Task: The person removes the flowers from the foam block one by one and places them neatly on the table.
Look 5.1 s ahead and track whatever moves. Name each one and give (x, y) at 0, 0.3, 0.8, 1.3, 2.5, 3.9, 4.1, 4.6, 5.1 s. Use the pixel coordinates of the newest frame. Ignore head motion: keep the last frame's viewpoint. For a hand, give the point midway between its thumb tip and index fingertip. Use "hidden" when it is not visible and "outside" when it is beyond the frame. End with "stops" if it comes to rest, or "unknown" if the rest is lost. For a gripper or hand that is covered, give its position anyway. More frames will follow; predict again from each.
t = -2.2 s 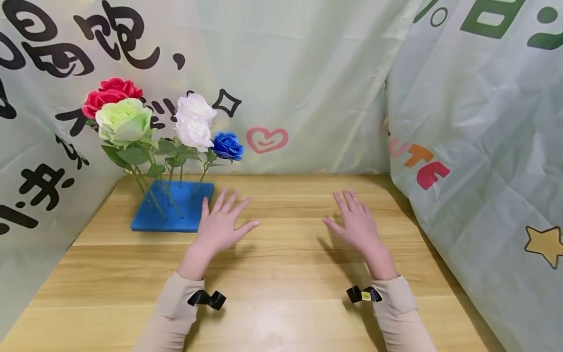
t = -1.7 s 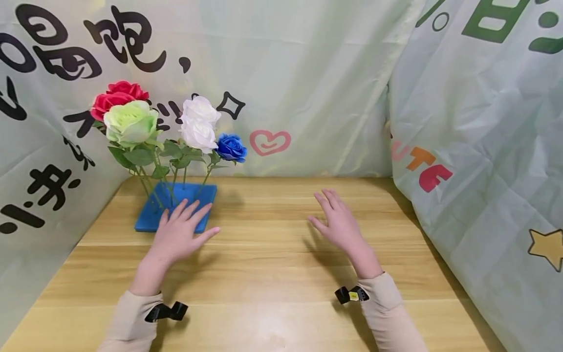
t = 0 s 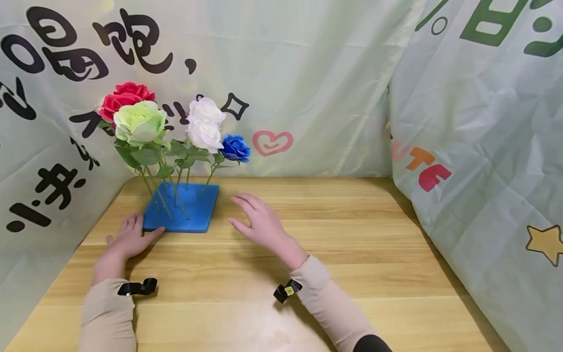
light green rose: (147, 150) (147, 150) (147, 150) (147, 150) (154, 148) (162, 146) stops
right hand: (234, 209) (217, 206) (191, 191) (184, 182) (171, 168) (178, 164) stops

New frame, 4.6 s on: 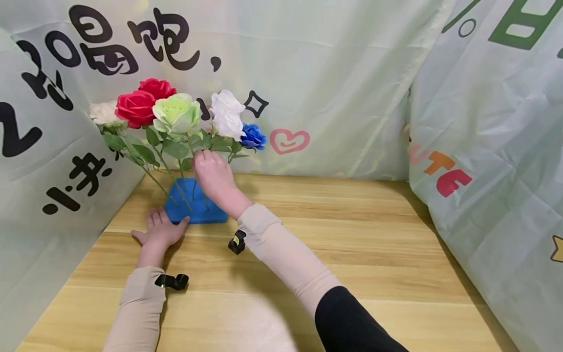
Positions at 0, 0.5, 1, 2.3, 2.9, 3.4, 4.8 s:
light green rose: (184, 140) (186, 137) (190, 136) (188, 133) (179, 125) (180, 118) (302, 177)
right hand: (197, 158) (199, 157) (200, 156) (200, 155) (194, 148) (198, 144) (322, 192)

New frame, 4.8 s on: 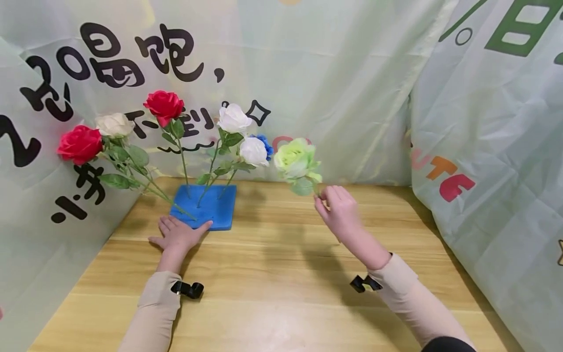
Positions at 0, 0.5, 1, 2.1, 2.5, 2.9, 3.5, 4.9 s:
light green rose: (304, 183) (363, 183) (384, 190) (378, 201) (377, 202) (375, 204) (375, 208) (365, 200)
right hand: (324, 197) (379, 203) (399, 209) (395, 214) (394, 213) (391, 216) (387, 220) (368, 201)

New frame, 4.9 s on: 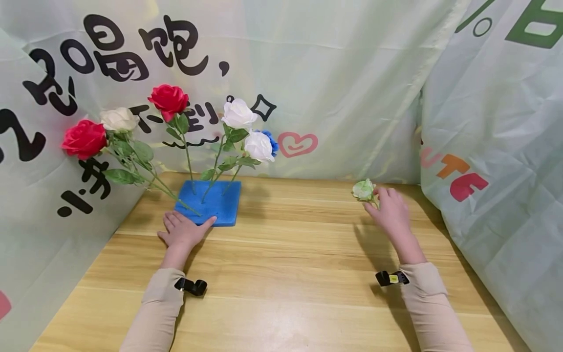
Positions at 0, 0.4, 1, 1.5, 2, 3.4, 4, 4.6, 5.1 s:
light green rose: (372, 199) (380, 217) stops
white rose: (245, 160) (245, 160) (245, 160) (245, 160) (245, 160) (245, 158) (241, 157) (208, 152) (173, 172)
right hand: (375, 199) (359, 194) (314, 193) (274, 196) (238, 191) (220, 178) (220, 174) (201, 169) (181, 175)

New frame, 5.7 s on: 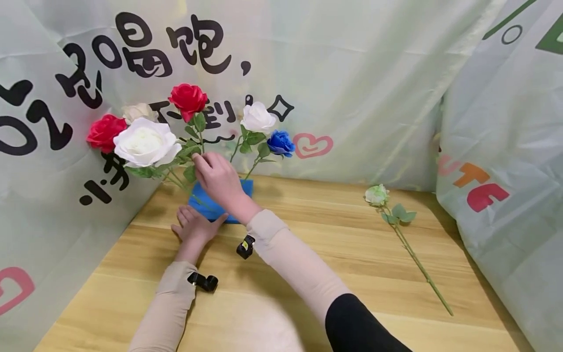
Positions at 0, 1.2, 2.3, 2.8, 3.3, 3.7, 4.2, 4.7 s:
white rose: (174, 155) (226, 171) (281, 175) (309, 179) (337, 182) (354, 185) (360, 191) (363, 200)
right hand: (198, 159) (251, 179) (302, 183) (327, 188) (352, 193) (368, 197) (375, 204) (379, 213)

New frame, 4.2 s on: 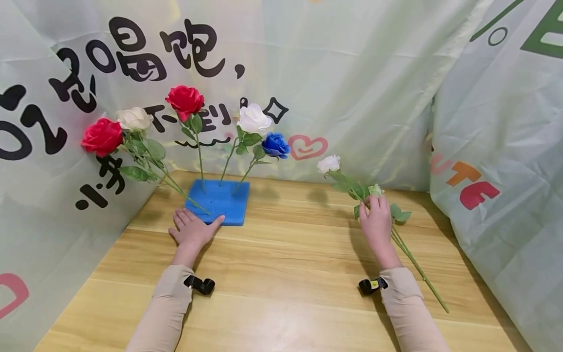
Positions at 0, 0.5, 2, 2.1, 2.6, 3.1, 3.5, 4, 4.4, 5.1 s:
white rose: (355, 191) (358, 200) (359, 208) (359, 208) (363, 214) stops
right hand: (370, 204) (374, 213) (374, 216) (371, 214) (332, 210) (294, 203) (273, 191) (256, 181) (252, 178) (244, 176)

